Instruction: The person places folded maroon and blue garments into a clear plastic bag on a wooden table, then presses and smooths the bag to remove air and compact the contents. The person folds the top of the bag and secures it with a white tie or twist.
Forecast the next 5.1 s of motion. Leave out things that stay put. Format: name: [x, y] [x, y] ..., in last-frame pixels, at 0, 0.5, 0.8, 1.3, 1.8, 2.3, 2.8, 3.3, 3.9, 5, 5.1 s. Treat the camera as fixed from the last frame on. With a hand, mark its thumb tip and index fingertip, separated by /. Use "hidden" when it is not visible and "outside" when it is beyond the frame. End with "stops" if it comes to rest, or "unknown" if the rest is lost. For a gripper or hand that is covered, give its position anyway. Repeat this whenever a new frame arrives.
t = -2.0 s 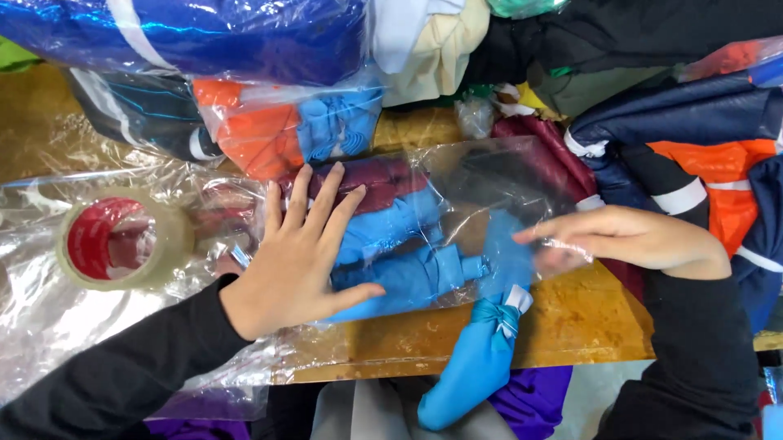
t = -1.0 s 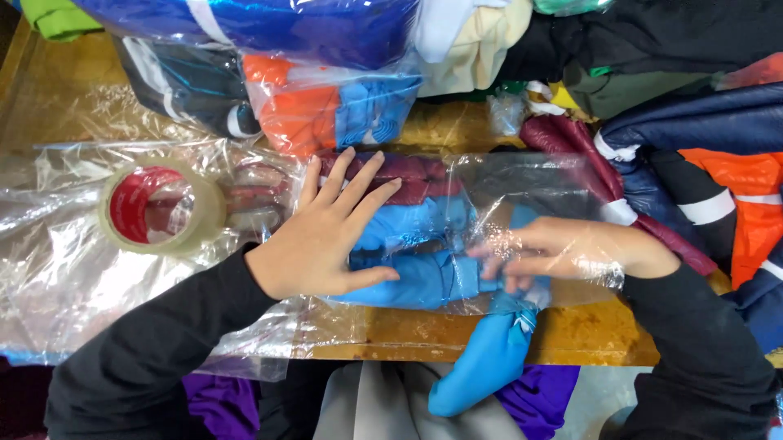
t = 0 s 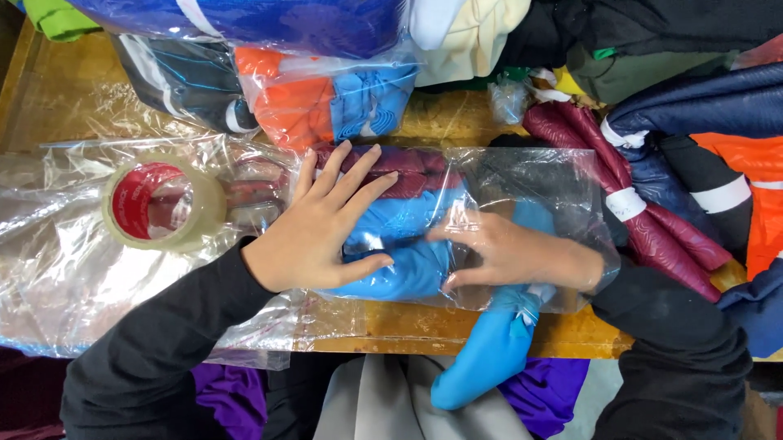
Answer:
folded light blue garment: [391, 247] [390, 245] [388, 245] [388, 246] [389, 248] [389, 249] [385, 249] [382, 249] [379, 250] stops
right hand: [447, 289]/[425, 239] [440, 279]/[433, 250] [439, 255]/[418, 247] [489, 268]/[449, 226] [453, 235]/[456, 212] [472, 226]/[452, 215] [438, 238]/[431, 207] [404, 246]/[429, 217] [438, 248]/[432, 227] [436, 279]/[418, 218] [433, 262]/[426, 216]

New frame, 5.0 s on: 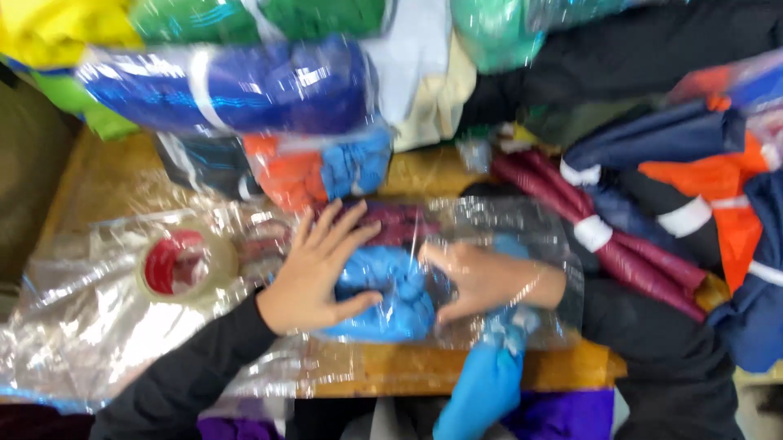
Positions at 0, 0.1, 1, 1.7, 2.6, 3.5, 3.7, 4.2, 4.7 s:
folded light blue garment: [373, 293] [372, 293] [375, 293] [370, 292] [372, 293] [369, 292] [369, 291] [354, 291] [355, 292]
folded maroon garment: [373, 224] [371, 224] [372, 226] [363, 225] [365, 228] [358, 230] stops
left hand: [381, 301]/[378, 227] [380, 302]/[377, 230] [408, 352]/[399, 230] [426, 347]/[420, 233] [427, 348]/[421, 237] [426, 338]/[430, 241] [430, 342]/[431, 243] [440, 350]/[442, 271] [443, 322]/[443, 273]
right hand: [432, 316]/[412, 261] [429, 301]/[420, 260] [424, 283]/[416, 272] [465, 271]/[438, 210] [432, 283]/[433, 242] [428, 328]/[409, 244] [423, 302]/[408, 261] [421, 290]/[422, 283] [451, 287]/[422, 272]

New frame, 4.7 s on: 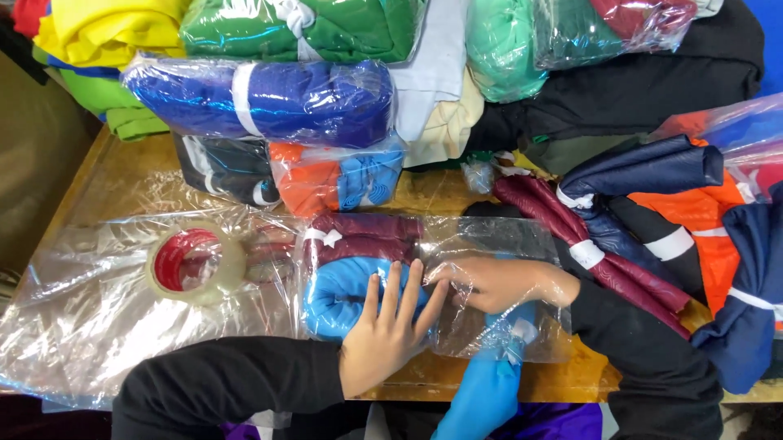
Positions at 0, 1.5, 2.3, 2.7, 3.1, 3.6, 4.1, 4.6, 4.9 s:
clear plastic bag: [431, 286] [420, 195] [433, 249] [431, 248] [420, 279] [419, 281] [417, 304] [418, 306] [417, 311]
folded light blue garment: [357, 298] [395, 259] [393, 307] [393, 312] [391, 334] [389, 327] [385, 361] [388, 350] [387, 361]
folded maroon garment: [362, 237] [463, 262] [462, 316] [461, 321] [463, 346] [462, 345] [461, 384] stops
left hand: [441, 333]/[445, 282] [396, 217]/[388, 180] [397, 230]/[404, 231] [392, 245]/[391, 232] [366, 244]/[374, 262] [362, 245]/[343, 214] [413, 313]/[424, 270] [406, 305]/[410, 248] [410, 290]/[410, 240]
right hand: [451, 298]/[423, 283] [463, 257]/[463, 213] [465, 243]/[454, 231] [460, 246]/[448, 231] [469, 256]/[485, 226] [415, 358]/[383, 305] [416, 343]/[389, 300] [415, 300]/[389, 276] [408, 302]/[384, 282]

